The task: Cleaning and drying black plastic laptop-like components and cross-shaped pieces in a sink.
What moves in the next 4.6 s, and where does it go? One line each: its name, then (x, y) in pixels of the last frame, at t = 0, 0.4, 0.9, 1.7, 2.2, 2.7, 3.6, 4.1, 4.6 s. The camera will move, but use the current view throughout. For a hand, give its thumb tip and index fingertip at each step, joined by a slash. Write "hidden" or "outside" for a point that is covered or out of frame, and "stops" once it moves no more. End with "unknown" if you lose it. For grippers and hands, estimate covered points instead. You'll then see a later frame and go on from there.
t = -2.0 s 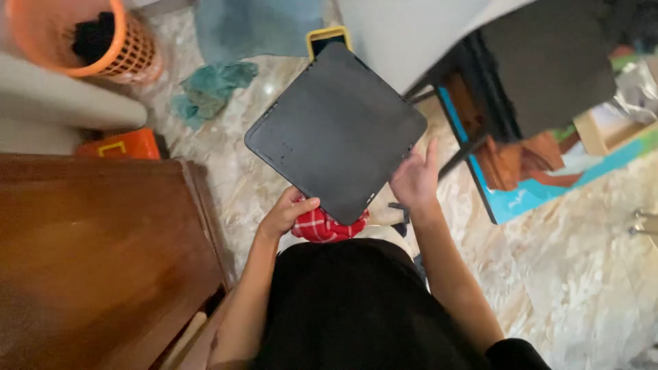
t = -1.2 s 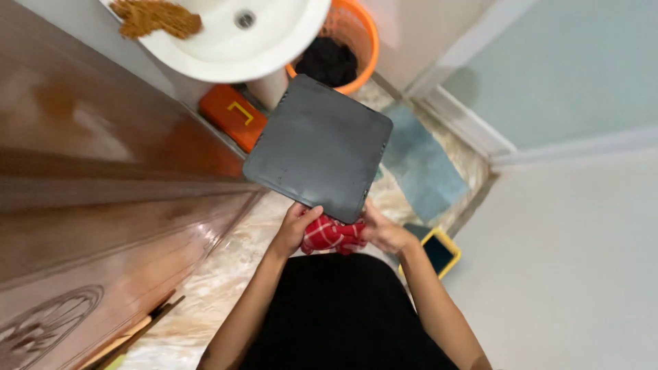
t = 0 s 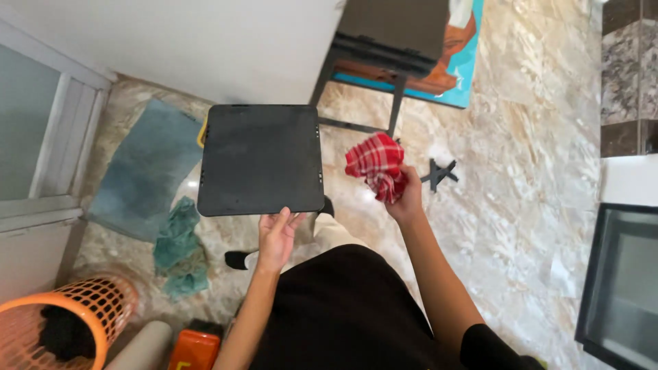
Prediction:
black square plastic panel: (261, 159) (266, 155) (86, 286) outside outside outside outside outside outside
red checked cloth: (376, 165) (385, 0) (385, 0) hidden hidden hidden hidden hidden hidden
left hand: (286, 210)/(284, 202) (297, 201)/(293, 189) (172, 304)/(161, 287) outside outside outside outside outside outside
right hand: (402, 167)/(390, 161) (384, 66)/(399, 57) (155, 236)/(148, 224) outside outside outside outside outside outside

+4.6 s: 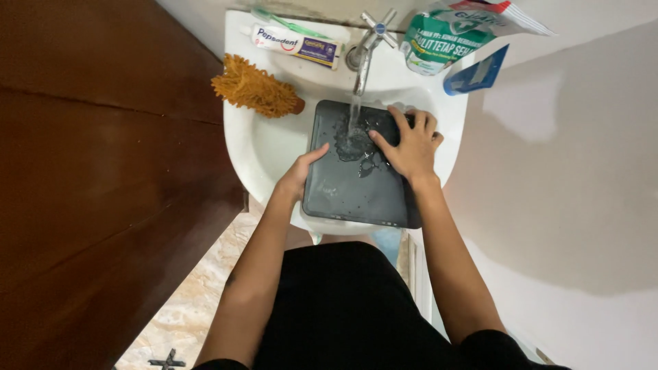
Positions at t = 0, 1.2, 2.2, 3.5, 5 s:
black square plastic panel: (367, 163) (377, 141) (353, 137) (286, 152) (281, 191)
orange chenille scrubber: (256, 87) (256, 87) (256, 87) (256, 87) (275, 91)
left hand: (325, 145)/(340, 152) (334, 122)/(336, 112) (316, 155)/(315, 133) (269, 194)/(249, 170) (254, 224)/(251, 197)
right hand: (371, 136)/(389, 109) (399, 148)/(433, 121) (379, 141)/(402, 118) (372, 140)/(381, 104) (277, 100)/(269, 61)

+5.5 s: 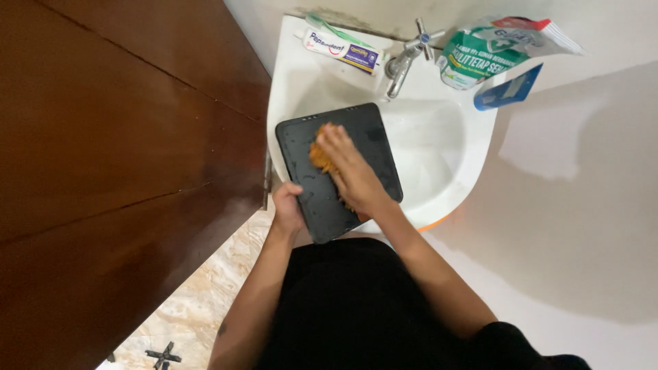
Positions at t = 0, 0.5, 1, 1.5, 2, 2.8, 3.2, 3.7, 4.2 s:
black square plastic panel: (338, 171) (353, 163) (348, 158) (347, 155) (345, 161) (350, 164) (339, 155) (328, 151) (328, 134)
orange chenille scrubber: (331, 162) (348, 138) (327, 164) (334, 179) (335, 184) (350, 158) (358, 152) (396, 157) (380, 159)
left hand: (296, 187)/(318, 167) (292, 149)/(331, 140) (282, 148)/(317, 140) (275, 150)/(318, 147) (280, 149)/(315, 144) (294, 152)/(333, 141) (276, 148)/(311, 138) (265, 152)/(297, 140) (260, 154)/(296, 133)
right hand: (332, 170)/(321, 136) (330, 128)/(341, 113) (321, 179)/(300, 163) (306, 196)/(303, 180) (306, 200)/(305, 183) (322, 159)/(313, 134) (332, 165)/(322, 143) (378, 160)/(368, 140) (367, 170)/(363, 150)

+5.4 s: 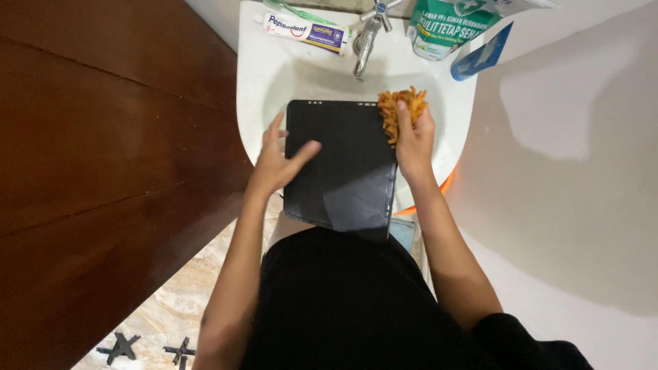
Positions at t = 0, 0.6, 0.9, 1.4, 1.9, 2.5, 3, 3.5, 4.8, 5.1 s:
black square plastic panel: (340, 168) (340, 164) (350, 152) (355, 158) (333, 139) (334, 143) (346, 133) (349, 165) (315, 127) (295, 123)
orange chenille scrubber: (401, 113) (374, 128) (379, 114) (344, 116) (370, 137) (407, 146) (360, 145) (338, 128) (369, 168) (337, 172)
left hand: (316, 148)/(278, 111) (316, 121)/(292, 117) (322, 110)/(283, 91) (332, 110)/(338, 102) (285, 91)/(285, 90) (299, 74)/(300, 97) (343, 90)/(341, 104) (306, 76)/(323, 101) (241, 65)/(269, 96) (304, 125)/(271, 106)
right hand: (401, 105)/(396, 105) (370, 145)/(395, 97) (380, 134)/(391, 95) (352, 132)/(351, 92) (379, 150)/(389, 134) (408, 159)/(417, 129) (373, 161)/(356, 126) (339, 148)/(334, 93) (374, 178)/(373, 143) (339, 185)/(329, 152)

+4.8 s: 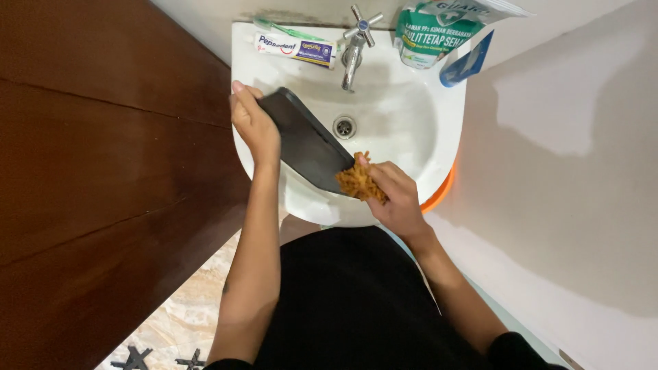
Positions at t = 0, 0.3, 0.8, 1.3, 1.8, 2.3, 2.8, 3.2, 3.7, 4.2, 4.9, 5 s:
black square plastic panel: (306, 142) (286, 140) (295, 150) (313, 165) (318, 182) (307, 175) (314, 170) (322, 181) (306, 179) (309, 184) (295, 159) (293, 154)
orange chenille scrubber: (360, 180) (328, 186) (322, 185) (289, 201) (280, 185) (280, 216) (286, 247) (312, 165) (343, 149) (352, 148) (357, 144) (361, 151)
left hand: (233, 86)/(262, 114) (295, 141)/(264, 124) (230, 161)/(263, 144) (243, 159)/(273, 148) (239, 162)/(282, 156) (229, 156)/(269, 150) (244, 145)/(279, 140) (248, 158)/(281, 151) (224, 170)/(257, 157) (232, 173)/(263, 160) (222, 158)/(254, 143) (223, 160)/(253, 143)
right hand: (366, 189)/(361, 156) (332, 198)/(319, 167) (339, 186)/(317, 166) (288, 209)/(271, 197) (285, 205)/(263, 192) (298, 226)/(275, 222) (288, 253)/(270, 253) (300, 160)/(280, 133) (344, 141)/(323, 105) (347, 123)/(339, 104) (351, 144)/(359, 132) (357, 149)/(366, 142)

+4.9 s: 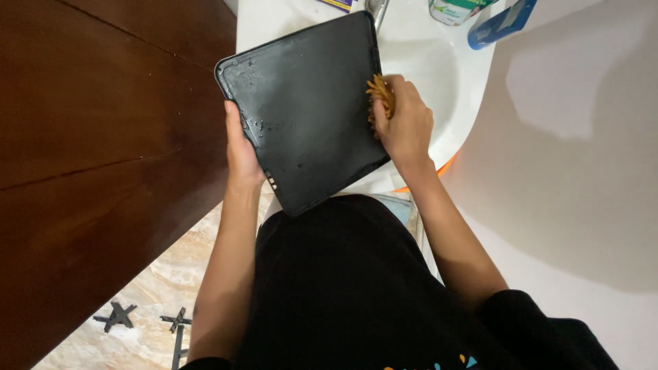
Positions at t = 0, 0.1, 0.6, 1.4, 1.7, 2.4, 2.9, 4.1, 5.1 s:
black square plastic panel: (309, 113) (308, 108) (301, 107) (296, 166) (295, 163) (294, 215) (203, 354) outside outside
orange chenille scrubber: (380, 101) (383, 110) (324, 178) (243, 6) (250, 15) (257, 27) (257, 27) hidden hidden
left hand: (229, 104)/(265, 92) (230, 107)/(263, 92) (219, 123)/(257, 105) (221, 167)/(252, 155) (219, 169)/(248, 154) (220, 229)/(246, 209) outside/(176, 355) outside outside
right hand: (376, 100)/(386, 87) (380, 107)/(391, 100) (309, 169)/(312, 155) (277, 49)/(246, 16) (299, 61)/(269, 31) (310, 155)/(303, 148) (184, 337)/(174, 320) outside outside

